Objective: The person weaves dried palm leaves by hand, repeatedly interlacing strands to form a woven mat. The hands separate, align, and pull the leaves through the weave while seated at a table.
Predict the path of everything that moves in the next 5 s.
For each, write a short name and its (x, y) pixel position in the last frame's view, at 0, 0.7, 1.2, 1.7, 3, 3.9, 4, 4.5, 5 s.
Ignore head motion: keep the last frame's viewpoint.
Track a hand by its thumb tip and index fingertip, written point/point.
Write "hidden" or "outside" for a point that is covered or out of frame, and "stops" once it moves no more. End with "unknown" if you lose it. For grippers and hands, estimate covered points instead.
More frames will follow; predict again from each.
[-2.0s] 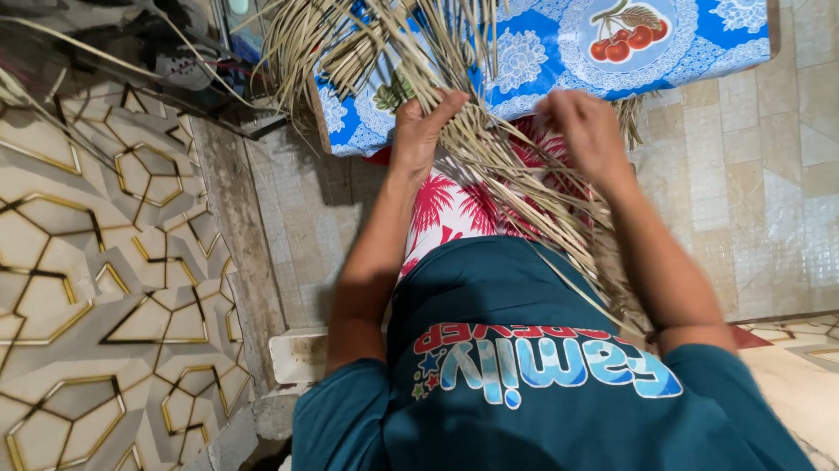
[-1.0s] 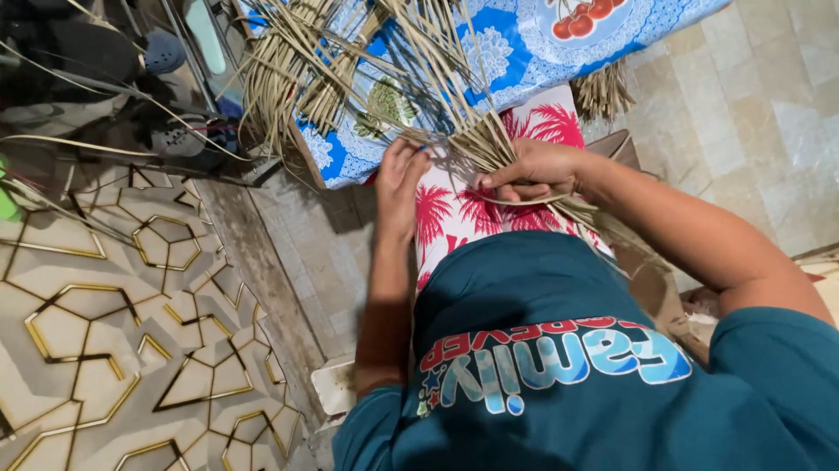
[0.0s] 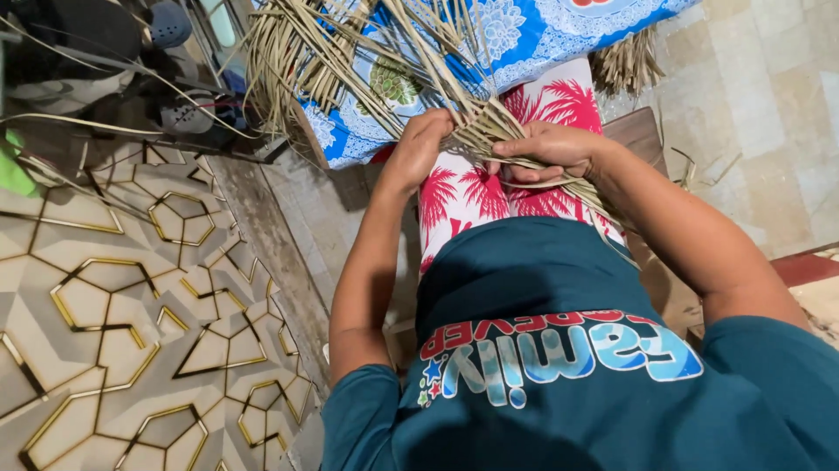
left hand: (444, 129)/(458, 141) (461, 127)/(460, 125) (446, 108)/(443, 102) (446, 109)/(440, 100) (458, 126)/(454, 127) (470, 125)/(464, 120) (472, 124)/(466, 120) (472, 119)/(468, 120) (479, 107)/(476, 109)
right hand: (490, 146)/(520, 175) (489, 150)/(528, 177) (494, 148)/(514, 177) (496, 148)/(500, 174) stops

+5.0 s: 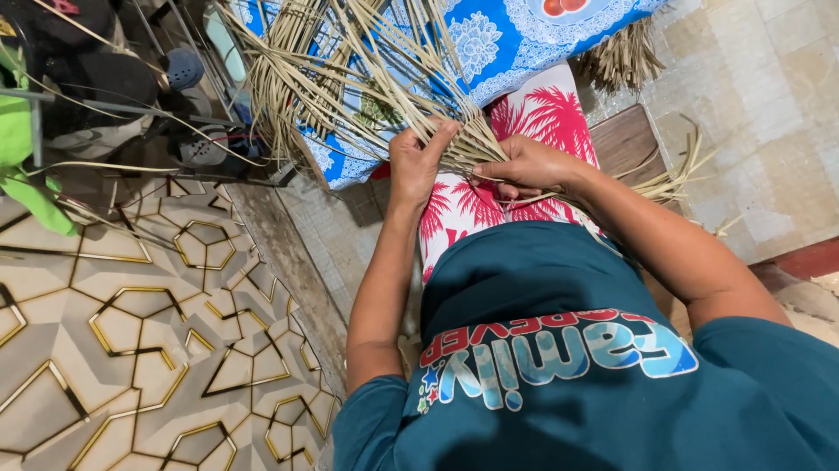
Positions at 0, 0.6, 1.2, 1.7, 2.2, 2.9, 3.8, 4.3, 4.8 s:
left hand: (459, 124)/(457, 126) (457, 119)/(455, 121) (434, 99)/(443, 110) (444, 150)/(447, 144) (448, 143)/(449, 147) (457, 143)/(447, 155) (459, 146)/(449, 165) (458, 144)/(442, 175) (460, 144)/(440, 180)
right hand: (475, 173)/(486, 188) (475, 173)/(484, 187) (486, 154)/(477, 180) (479, 151)/(486, 178) (478, 155)/(484, 179) (476, 160)/(480, 179) (474, 162)/(485, 182) (473, 167)/(478, 182) (471, 169)/(483, 184)

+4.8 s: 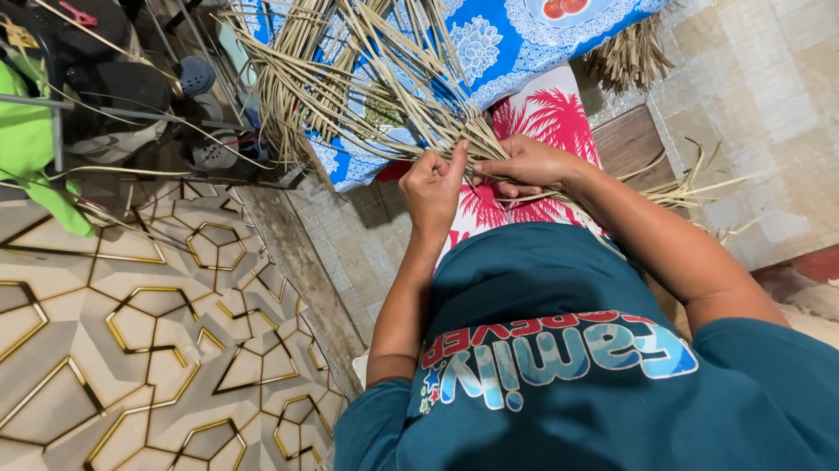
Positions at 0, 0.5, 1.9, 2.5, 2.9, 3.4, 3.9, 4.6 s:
partly woven bunch of dried palm leaves: (472, 137) (470, 139) (462, 147) (438, 120) (442, 128) (459, 122) (435, 130) (428, 140)
left hand: (463, 146)/(443, 182) (470, 141)/(445, 179) (328, 12)/(335, 23) (372, 106)/(374, 111) (437, 113)/(423, 127) (436, 115)/(423, 135) (414, 127)/(416, 140) (421, 114)/(424, 113)
right hand: (475, 170)/(486, 185) (479, 173)/(487, 186) (477, 170)/(502, 196) (445, 139)/(451, 164) (460, 145)/(468, 175) (679, 307)/(675, 280) (519, 139)/(499, 121) (436, 123)/(430, 110)

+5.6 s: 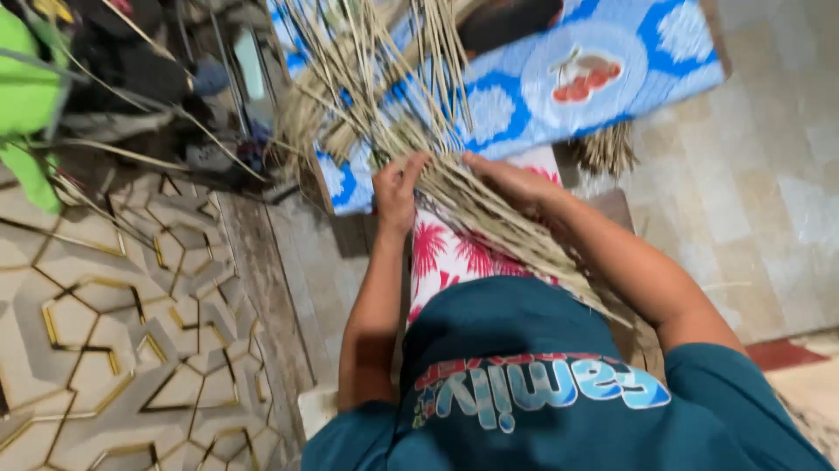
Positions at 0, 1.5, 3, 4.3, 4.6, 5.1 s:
left hand: (422, 155)/(428, 159) (427, 165)/(426, 163) (432, 169)/(429, 170) (433, 175)/(436, 172) (436, 173)/(435, 175) (442, 167)/(446, 165)
right hand: (464, 147)/(456, 173) (424, 202)/(437, 208) (432, 196)/(438, 207) (429, 191)/(444, 200) stops

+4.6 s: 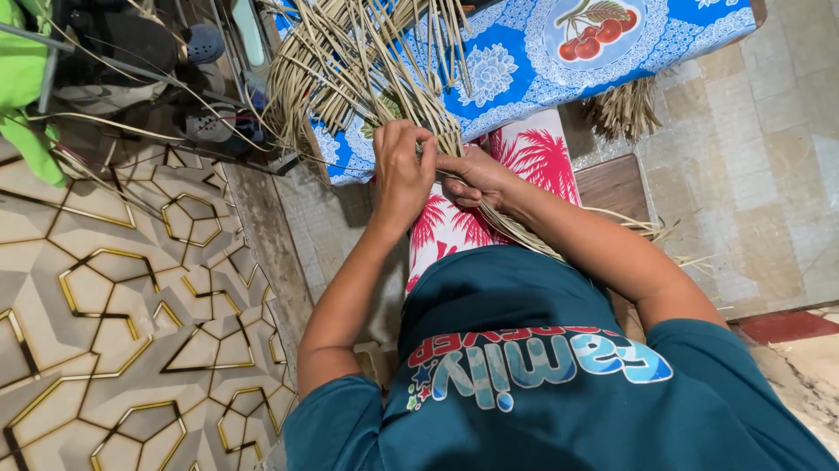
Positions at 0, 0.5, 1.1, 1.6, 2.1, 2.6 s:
left hand: (431, 141)/(430, 143) (437, 134)/(441, 133) (436, 136)/(439, 131) (437, 138)/(438, 142) (444, 137)/(446, 133) (442, 137)/(438, 143)

